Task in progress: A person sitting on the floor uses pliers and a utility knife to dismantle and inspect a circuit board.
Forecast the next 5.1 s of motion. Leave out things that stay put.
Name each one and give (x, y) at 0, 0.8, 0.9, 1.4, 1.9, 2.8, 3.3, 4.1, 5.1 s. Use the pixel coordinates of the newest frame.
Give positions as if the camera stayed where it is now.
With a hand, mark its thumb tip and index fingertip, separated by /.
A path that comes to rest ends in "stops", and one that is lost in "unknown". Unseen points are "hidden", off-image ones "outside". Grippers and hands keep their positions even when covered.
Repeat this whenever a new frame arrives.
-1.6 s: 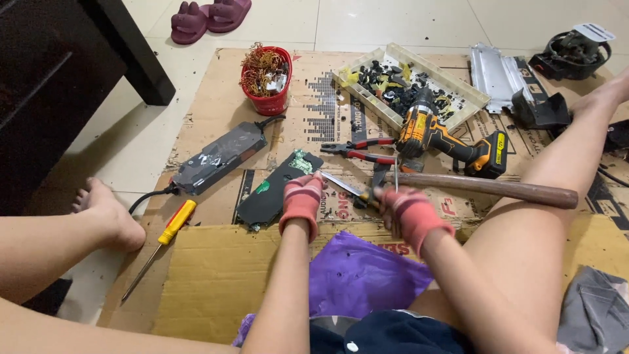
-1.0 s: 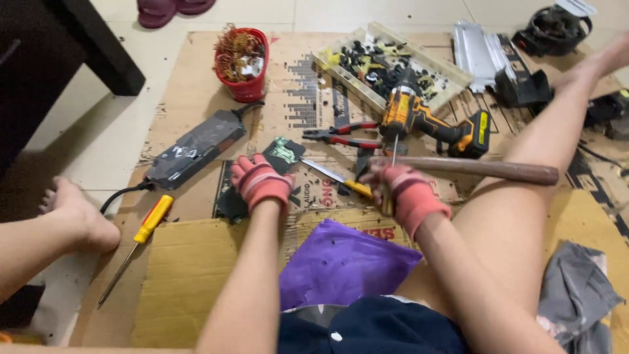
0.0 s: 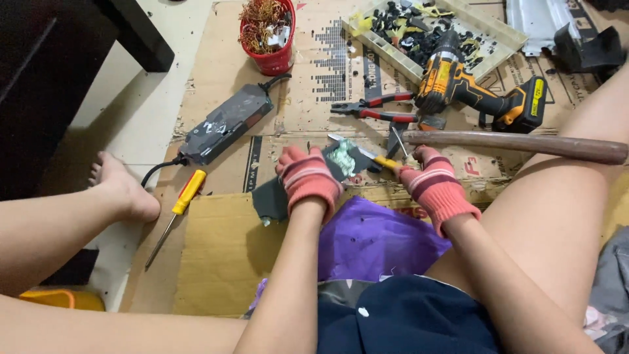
black-coated green circuit board: (308, 181) (302, 194) (307, 195) (307, 195) (307, 195) (307, 195) (307, 195) (311, 193) (306, 195)
screwdriver with worn brownish handle: (410, 162) (432, 169) (442, 206) (501, 164) (453, 172) (504, 165) (471, 177) (377, 183) (357, 165)
left hand: (335, 150)/(325, 128) (351, 234)/(349, 234) (356, 245)/(355, 247) (372, 186)/(373, 170) (370, 186)/(374, 175) (477, 203)/(468, 164) (391, 171)/(389, 158) (341, 188)/(322, 163) (339, 188)/(321, 169)
right hand: (409, 156)/(404, 146) (422, 153)/(417, 150) (423, 190)/(417, 193) (492, 140)/(489, 148) (438, 140)/(431, 153) (496, 139)/(487, 153) (445, 182)/(463, 177) (368, 188)/(362, 179) (349, 175)/(348, 175)

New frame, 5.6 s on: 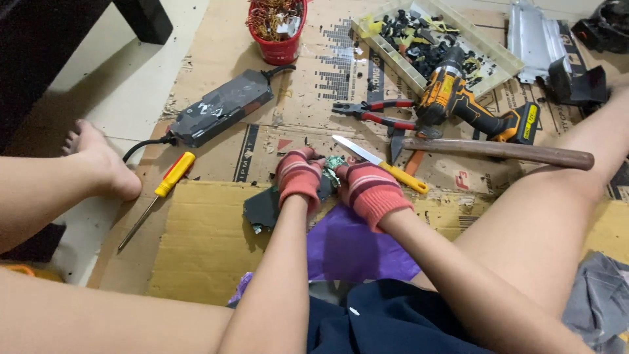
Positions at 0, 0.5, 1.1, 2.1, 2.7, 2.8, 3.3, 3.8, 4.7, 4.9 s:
screwdriver with worn brownish handle: (349, 178) (358, 179) (433, 112) (362, 199) (347, 199) (347, 199) (345, 190) (352, 201) (347, 195) (352, 188)
left hand: (324, 161)/(319, 156) (322, 155)/(318, 144) (333, 193)/(312, 165) (330, 183)/(302, 164) stops
right hand: (341, 184)/(338, 179) (342, 187)/(351, 174) (441, 90)/(432, 77) (358, 207)/(354, 198) (337, 208)/(335, 199) (332, 206)/(331, 197) (328, 206)/(327, 194) (348, 210)/(346, 196) (338, 205)/(336, 186) (345, 201)/(343, 175)

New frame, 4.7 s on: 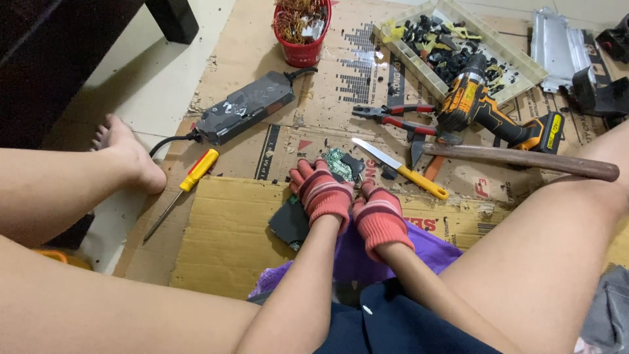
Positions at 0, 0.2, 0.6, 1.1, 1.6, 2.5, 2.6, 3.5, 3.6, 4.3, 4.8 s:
black-coated green circuit board: (316, 199) (317, 199) (318, 196) (317, 196) (317, 194) (319, 188) (320, 187) (321, 188) (321, 187) (339, 165) (350, 184)
screwdriver with worn brownish handle: (365, 198) (370, 190) (395, 191) (387, 183) (372, 174) (453, 120) (418, 167) (384, 175) (383, 179) (447, 159) (426, 186)
left hand: (345, 183)/(320, 163) (345, 183)/(319, 161) (350, 188)/(330, 164) (350, 185)/(329, 164) (350, 186)/(330, 164) (358, 187)/(317, 163) (356, 190)/(318, 165) (337, 201)/(322, 169) (335, 201)/(321, 169) (347, 192)/(335, 167) (325, 194)/(352, 159)
right hand: (355, 207)/(354, 188) (363, 203)/(361, 177) (393, 206)/(378, 174) (385, 195)/(369, 166) (363, 179)/(357, 161) (463, 116)/(456, 110) (412, 182)/(411, 168) (378, 189)/(372, 173) (377, 183)/(374, 173) (444, 149)/(444, 142) (418, 191)/(412, 171)

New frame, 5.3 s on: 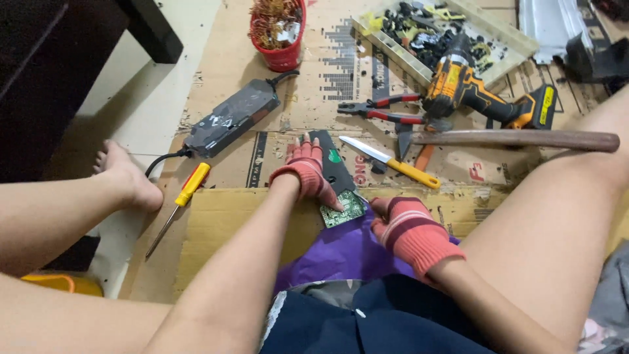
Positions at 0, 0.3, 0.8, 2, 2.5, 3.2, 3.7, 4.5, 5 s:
screwdriver with worn brownish handle: (379, 212) (384, 209) (383, 208) (383, 196) (376, 192) (371, 182) (372, 185) (375, 177) (380, 189)
right hand: (375, 220)/(368, 212) (376, 222)/(368, 212) (374, 219)/(365, 208) (379, 208)/(368, 202) (372, 207)/(359, 199) (363, 194)/(362, 191) (367, 193)/(363, 185) (374, 191)/(357, 175) (380, 199)/(364, 185)

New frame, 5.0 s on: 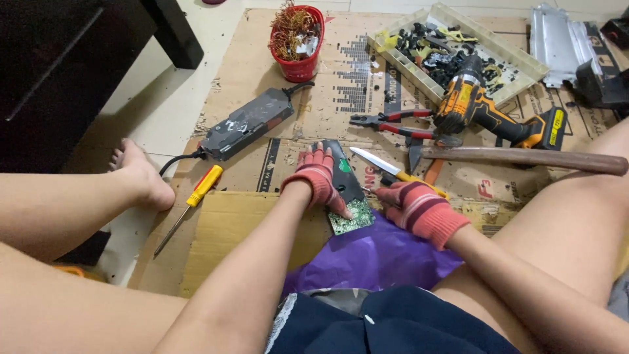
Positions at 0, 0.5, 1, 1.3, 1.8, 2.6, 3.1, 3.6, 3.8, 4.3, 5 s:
screwdriver with worn brownish handle: (387, 200) (387, 197) (389, 203) (390, 205) (386, 201) (379, 201) (403, 182) (403, 179) (419, 183) (437, 148) (392, 214)
piece of black rubbery coating: hidden hidden hidden hidden (345, 187) (332, 184) (330, 171) (380, 181) (389, 179) hidden hidden
left hand: (348, 217)/(327, 150) (373, 193)/(350, 165) (386, 200)/(363, 178) (387, 199)/(365, 181) (366, 187)/(349, 176) (337, 177)/(337, 182) (334, 155)/(331, 157) (382, 169)/(382, 175) (373, 173)/(366, 174) (330, 174)/(308, 145) (338, 221)/(322, 158)
right hand: (387, 210)/(372, 195) (380, 211)/(377, 195) (381, 216)/(376, 199) (383, 219)/(376, 203) (380, 215)/(374, 201) (379, 215)/(369, 200) (394, 190)/(388, 173) (390, 181)/(393, 186) (405, 177)/(405, 181) (425, 154)/(436, 150) (379, 221)/(369, 210)

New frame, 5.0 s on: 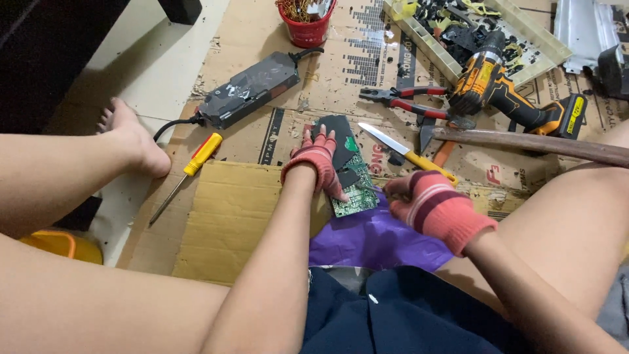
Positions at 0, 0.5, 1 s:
screwdriver with worn brownish handle: (403, 199) (389, 198) (374, 203)
right hand: (389, 205)/(378, 192) (379, 202)/(376, 198) (369, 213)/(369, 205)

